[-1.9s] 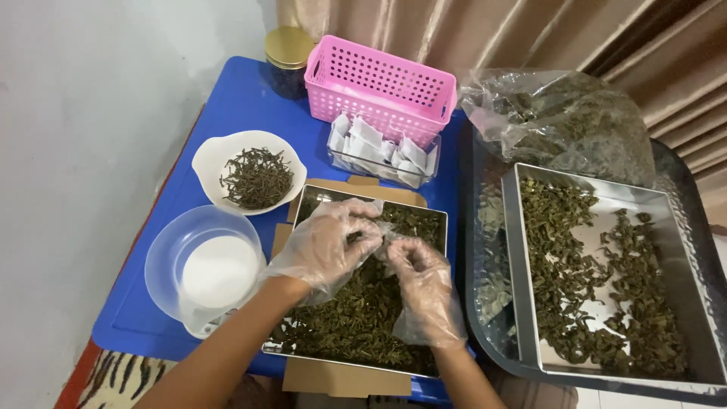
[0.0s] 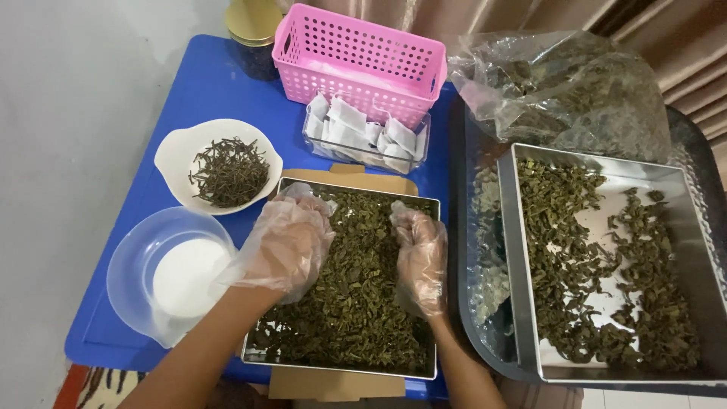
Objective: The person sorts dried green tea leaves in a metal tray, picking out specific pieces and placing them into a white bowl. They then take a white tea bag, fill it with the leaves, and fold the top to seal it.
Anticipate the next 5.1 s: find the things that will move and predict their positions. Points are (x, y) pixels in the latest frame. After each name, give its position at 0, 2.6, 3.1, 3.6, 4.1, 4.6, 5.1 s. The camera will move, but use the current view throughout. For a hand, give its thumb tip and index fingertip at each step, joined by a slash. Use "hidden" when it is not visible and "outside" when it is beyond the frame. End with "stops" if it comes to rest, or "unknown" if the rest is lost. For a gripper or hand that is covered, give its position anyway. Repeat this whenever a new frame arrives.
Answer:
white tea bag: hidden hidden hidden outside (391, 258) (387, 288) (372, 299)
left hand: (293, 201)/(303, 202) (360, 82)/(354, 69) (360, 60)/(359, 56) outside (400, 268)/(369, 283) (367, 301)/(370, 268) (374, 299)/(364, 291)

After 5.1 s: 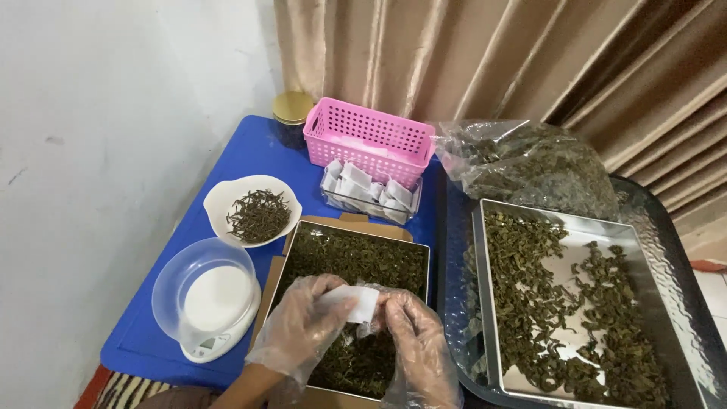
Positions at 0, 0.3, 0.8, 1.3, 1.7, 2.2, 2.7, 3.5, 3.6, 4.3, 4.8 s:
white tea bag: (353, 303) (355, 308) (367, 281) (368, 286) (367, 293) (365, 300) (364, 296) (361, 309) stops
left hand: (355, 302)/(349, 300) (356, 303)/(351, 301) (366, 309)/(365, 301) (363, 320)/(367, 305) (361, 315)/(368, 318) (362, 314)/(358, 307) (359, 315)/(362, 314) (367, 319)/(377, 268) (371, 331)/(378, 280) (371, 316)/(380, 298) (377, 333)/(377, 280)
right hand: (388, 302)/(377, 320) (375, 311)/(377, 325) (384, 308)/(379, 312) (379, 312)/(372, 313) (373, 314)/(371, 319) (376, 315)/(377, 327) (370, 315)/(371, 321) (382, 314)/(369, 314) (380, 314)/(372, 319) (370, 323)/(361, 312) (372, 311)/(361, 323)

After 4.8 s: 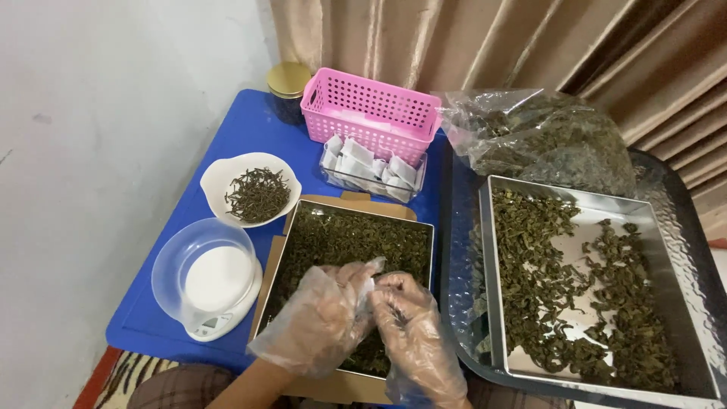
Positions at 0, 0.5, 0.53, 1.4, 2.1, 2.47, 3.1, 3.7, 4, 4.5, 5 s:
white tea bag: (363, 295) (366, 293) (366, 294) (367, 303) (324, 273) (327, 269) (327, 266) (344, 284) (358, 303) stops
pinch of dried green tea leaves: hidden hidden hidden hidden hidden hidden (359, 289) (366, 301) (371, 298) (378, 293) (374, 291)
left hand: (379, 316)/(378, 261) (358, 298)/(364, 291) (358, 301)/(362, 283) (371, 267)/(384, 282) (325, 252)/(320, 271) (314, 255)/(327, 256) (293, 261)/(318, 270) (311, 281)/(333, 293) (328, 292)/(349, 304) (338, 299)/(356, 305) (350, 307)/(363, 304)
right hand: (373, 295)/(362, 306) (390, 297)/(375, 295) (389, 298)/(376, 295) (400, 310)/(381, 312) (402, 313)/(388, 285) (369, 293)/(366, 288) (365, 290)/(367, 284) (371, 297)/(367, 300) (371, 304)/(365, 294) (384, 293)/(381, 289) (379, 304)/(377, 290)

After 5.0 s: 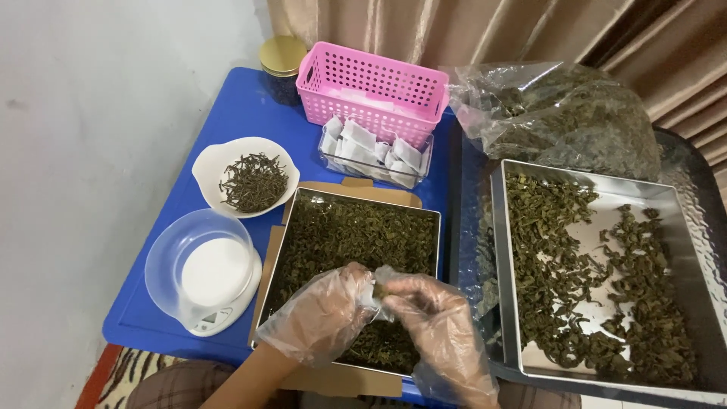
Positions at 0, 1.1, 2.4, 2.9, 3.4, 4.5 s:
white tea bag: (367, 294) (365, 296) (371, 306) (383, 295) (384, 294) (381, 301)
left hand: (354, 301)/(367, 297) (374, 310)/(382, 298) (367, 291)/(371, 311) (356, 286)/(365, 295) (358, 289)/(360, 299) (362, 288)/(359, 313)
right hand: (385, 304)/(383, 289) (371, 308)/(375, 303) (384, 306)/(373, 306) (382, 304)/(378, 290) (383, 307)/(386, 285) (397, 313)/(392, 287)

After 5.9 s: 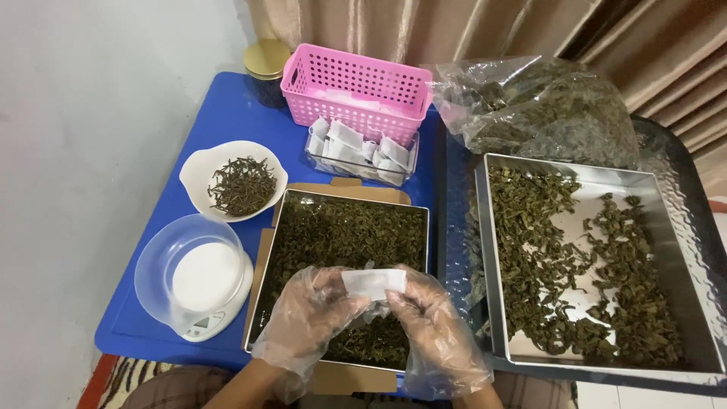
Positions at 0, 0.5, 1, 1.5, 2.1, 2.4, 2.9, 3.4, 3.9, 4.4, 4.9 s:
white tea bag: (373, 284) (373, 285) (365, 304) (360, 314) (375, 285) (374, 287) (372, 283) (366, 311) (368, 297) (372, 282) (378, 287)
left hand: (366, 299)/(365, 280) (346, 280)/(359, 292) (358, 293)/(358, 305) (359, 297)/(366, 307) (362, 308)/(367, 291) (363, 307)/(367, 288) (365, 305)/(367, 288) (357, 295)/(359, 300) (350, 293)/(364, 283) (361, 297)/(369, 283) (367, 305)/(359, 311)
right hand: (387, 294)/(374, 278) (381, 290)/(376, 280) (379, 303)/(368, 294) (370, 324)/(361, 312) (379, 298)/(369, 282) (384, 300)/(375, 283) (381, 294)/(370, 280) (376, 318)/(364, 315) (374, 307)/(362, 321) (378, 297)/(372, 275) (378, 304)/(393, 276)

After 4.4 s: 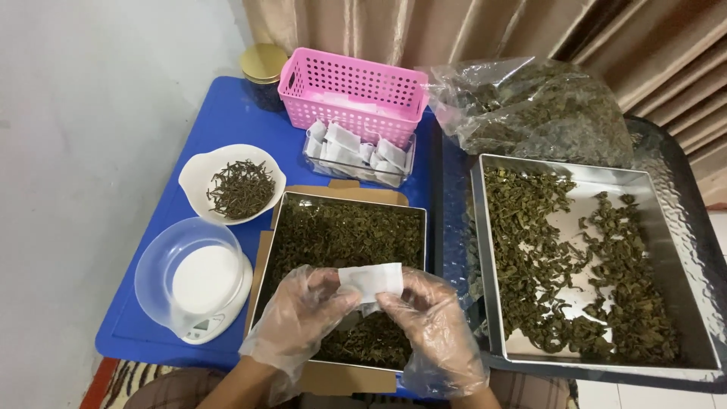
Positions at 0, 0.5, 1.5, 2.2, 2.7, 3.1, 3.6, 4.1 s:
white tea bag: (370, 282) (376, 286) (378, 285) (371, 281) (373, 293) (369, 298) (376, 287) (363, 286)
left hand: (360, 296)/(368, 283) (365, 305)/(357, 311) (362, 294)/(366, 302) (359, 294)/(360, 293) (363, 297)/(353, 303) (357, 300)/(364, 286) (370, 310)/(373, 281) (351, 291)/(361, 274)
right hand: (376, 296)/(370, 274) (376, 303)/(391, 276) (374, 299)/(383, 260) (374, 300)/(386, 263) (377, 299)/(386, 259) (374, 302)/(381, 259) (374, 304)/(392, 254) (391, 295)/(392, 288)

